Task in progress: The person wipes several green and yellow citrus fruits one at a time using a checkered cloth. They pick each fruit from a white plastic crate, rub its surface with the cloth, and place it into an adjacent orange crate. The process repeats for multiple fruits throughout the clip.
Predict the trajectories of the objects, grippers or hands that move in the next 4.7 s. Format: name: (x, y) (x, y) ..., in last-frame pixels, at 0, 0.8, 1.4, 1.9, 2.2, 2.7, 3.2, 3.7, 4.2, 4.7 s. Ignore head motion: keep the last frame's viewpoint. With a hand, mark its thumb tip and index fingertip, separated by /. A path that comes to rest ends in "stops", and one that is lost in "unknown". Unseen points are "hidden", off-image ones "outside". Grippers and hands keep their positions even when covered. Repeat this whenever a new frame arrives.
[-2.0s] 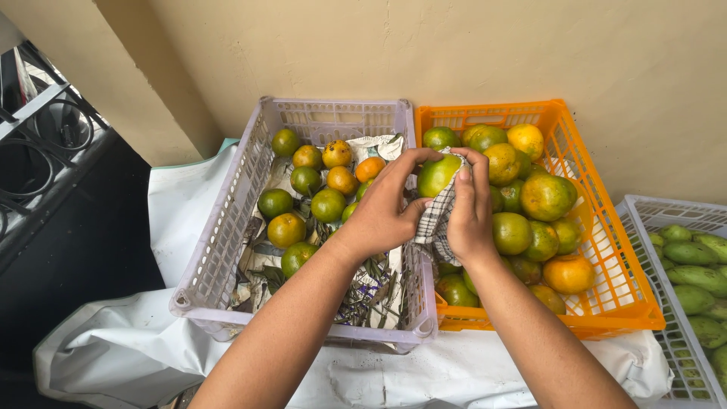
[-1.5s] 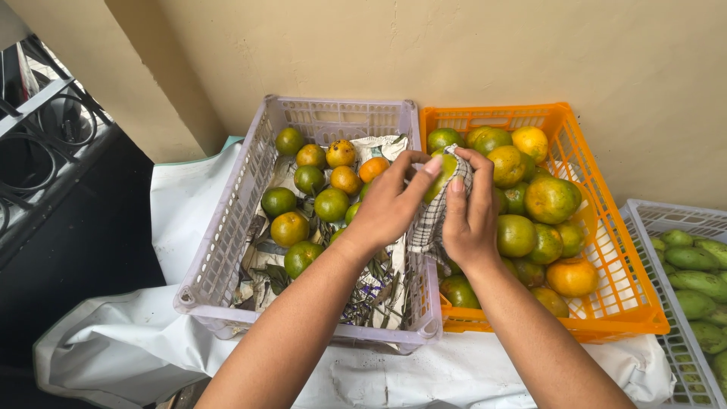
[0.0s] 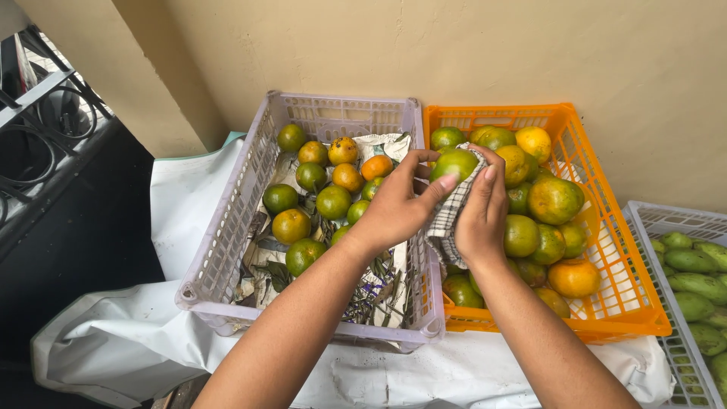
green-yellow citrus fruit: (456, 172) (433, 164) (427, 164) (423, 166) (429, 176) (421, 162) (413, 160) stops
checkered cloth: (449, 214) (440, 210) (436, 208) (431, 209) (432, 212) (428, 209) (424, 207) (425, 208) (423, 207) (427, 200)
left hand: (452, 176)/(437, 158) (400, 142)/(421, 145) (422, 151)/(419, 144) (436, 157)/(407, 149) (422, 148)/(421, 173) (402, 138)/(413, 151) (386, 134)/(402, 150) (397, 136)/(406, 151) (395, 134)/(401, 149) (413, 141)/(413, 149)
right hand: (499, 168)/(474, 143) (471, 169)/(461, 137) (464, 174)/(455, 135) (459, 176)/(448, 137) (461, 178)/(447, 143) (443, 179)/(451, 158) (440, 176)/(436, 147) (443, 176)/(441, 143) (436, 180)/(436, 149) (445, 184)/(437, 146)

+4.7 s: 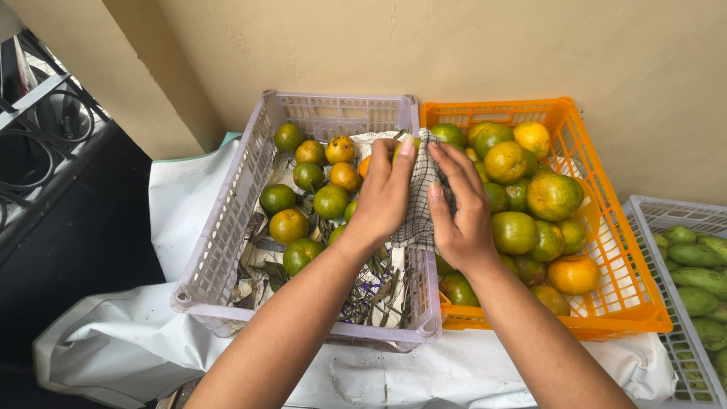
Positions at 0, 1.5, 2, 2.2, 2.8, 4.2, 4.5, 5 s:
green-yellow citrus fruit: (408, 158) (415, 158) (426, 172) (435, 179) (424, 167) (429, 174) (429, 172) (423, 166)
checkered cloth: (420, 199) (429, 195) (435, 205) (445, 208) (435, 193) (443, 206) (443, 203) (433, 198)
left hand: (405, 139)/(408, 148) (403, 143)/(406, 142) (433, 159)/(427, 152) (444, 171)/(441, 156) (413, 148)/(421, 157) (424, 155)/(425, 149) (421, 152)/(425, 148) (419, 149)/(420, 145)
right hand: (438, 183)/(430, 144) (429, 183)/(435, 149) (438, 186)/(441, 146) (459, 182)/(452, 151) (420, 188)/(437, 146) (472, 168)/(440, 162) (472, 166)/(445, 170) (439, 179)/(444, 143)

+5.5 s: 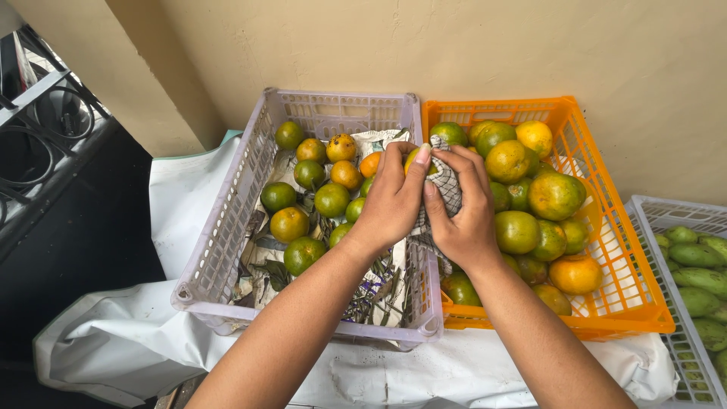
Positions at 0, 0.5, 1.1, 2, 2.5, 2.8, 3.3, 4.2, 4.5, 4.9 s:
checkered cloth: (442, 191) (439, 191) (437, 205) (425, 204) (439, 211) (440, 211) (430, 210) (432, 207) (438, 217) (436, 207)
left hand: (421, 148)/(420, 148) (424, 152)/(423, 152) (435, 161)/(436, 148) (409, 143)/(415, 144) (433, 159)/(416, 149) (435, 159)/(423, 151) (434, 152)/(424, 147) (430, 149)/(426, 145) (449, 177)/(441, 137) (426, 146)/(415, 136)
right hand: (429, 181)/(435, 151) (428, 189)/(435, 149) (455, 178)/(445, 144) (441, 179)/(441, 149) (463, 174)/(452, 148) (469, 174)/(455, 149) (451, 178)/(448, 150) (458, 175)/(451, 150) (474, 171)/(460, 142) (470, 179)/(459, 131)

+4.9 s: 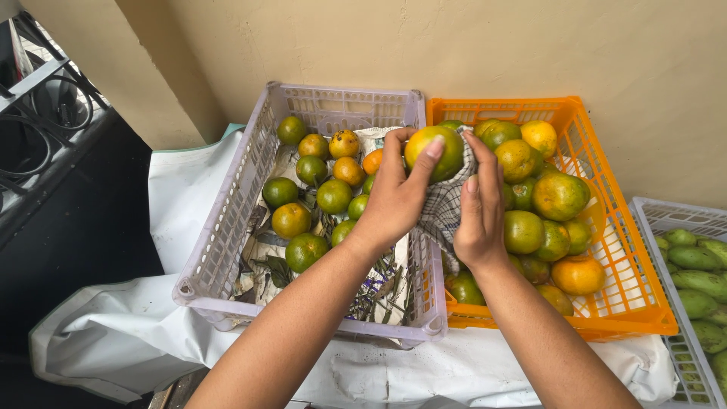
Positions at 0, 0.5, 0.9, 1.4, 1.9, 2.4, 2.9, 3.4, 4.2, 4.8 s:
green-yellow citrus fruit: (434, 153) (425, 153) (434, 166) (430, 163) (438, 168) (437, 170) (437, 167) (435, 159) (434, 164) (437, 168)
left hand: (435, 144)/(423, 133) (425, 140)/(422, 134) (455, 160)/(438, 141) (439, 149)/(431, 143) (447, 175)/(422, 139) (448, 168)/(429, 147) (442, 159)/(430, 144) (414, 138)/(423, 134) (458, 159)/(430, 132) (459, 163)/(435, 145)
right hand: (480, 178)/(469, 129) (474, 190)/(449, 142) (469, 185)/(460, 159) (462, 183)/(448, 146) (480, 179)/(459, 146) (478, 168)/(455, 143) (468, 169)/(454, 146) (473, 164)/(462, 141) (474, 171)/(462, 147) (472, 173)/(456, 137)

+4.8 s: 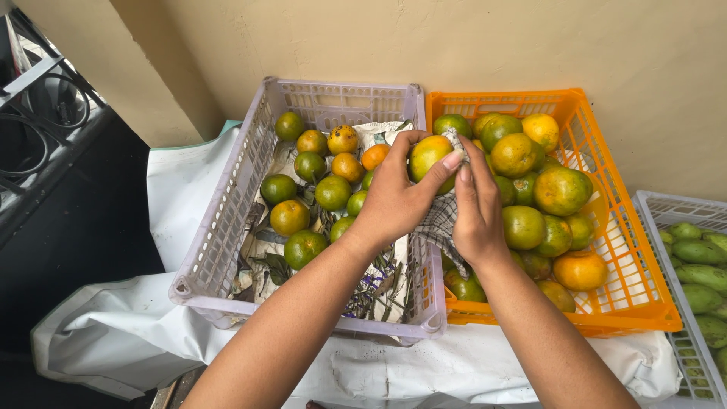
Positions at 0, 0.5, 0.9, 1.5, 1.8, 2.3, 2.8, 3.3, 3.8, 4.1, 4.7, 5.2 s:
left hand: (457, 157)/(433, 140) (448, 139)/(436, 131) (445, 145)/(426, 129) (447, 157)/(443, 150) (438, 154)/(435, 145) (430, 151)/(428, 145) (458, 173)/(433, 149) (440, 142)/(440, 141) (451, 159)/(434, 151) (451, 161)/(435, 151) (440, 149)/(441, 148) (437, 147)/(440, 148)
right hand: (470, 168)/(454, 131) (454, 173)/(445, 128) (453, 177)/(449, 130) (461, 173)/(451, 133) (469, 167)/(450, 138) (460, 172)/(453, 137) (486, 165)/(467, 145) (486, 160)/(471, 146) (476, 163)/(460, 146) (478, 162)/(459, 146) (486, 162)/(462, 151) (489, 161)/(465, 152)

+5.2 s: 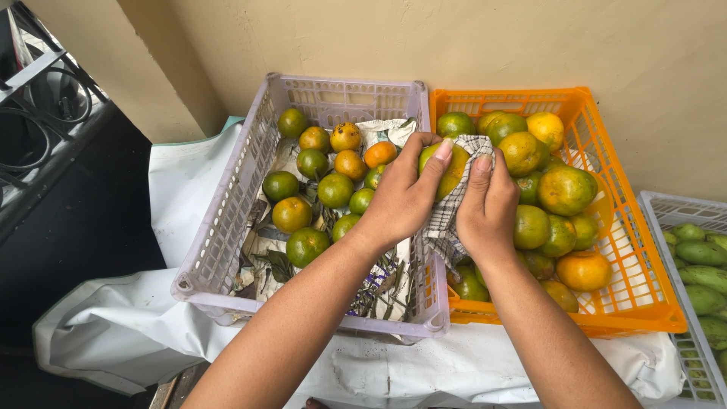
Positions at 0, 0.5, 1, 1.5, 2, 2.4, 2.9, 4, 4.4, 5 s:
left hand: (442, 145)/(445, 146) (442, 143)/(444, 146) (441, 141)/(444, 146) (433, 135)/(447, 138) (462, 161)/(441, 134) (454, 157)/(457, 126) (421, 139)/(432, 135) (447, 151)/(445, 123) (455, 163)/(458, 129) (462, 162)/(447, 134)
right hand: (495, 159)/(470, 150) (490, 159)/(466, 150) (486, 158)/(462, 145) (475, 158)/(462, 142) (493, 160)/(474, 143) (478, 161)/(470, 135) (496, 158)/(470, 147) (489, 158)/(470, 152) (484, 158)/(468, 142) (492, 157)/(470, 151)

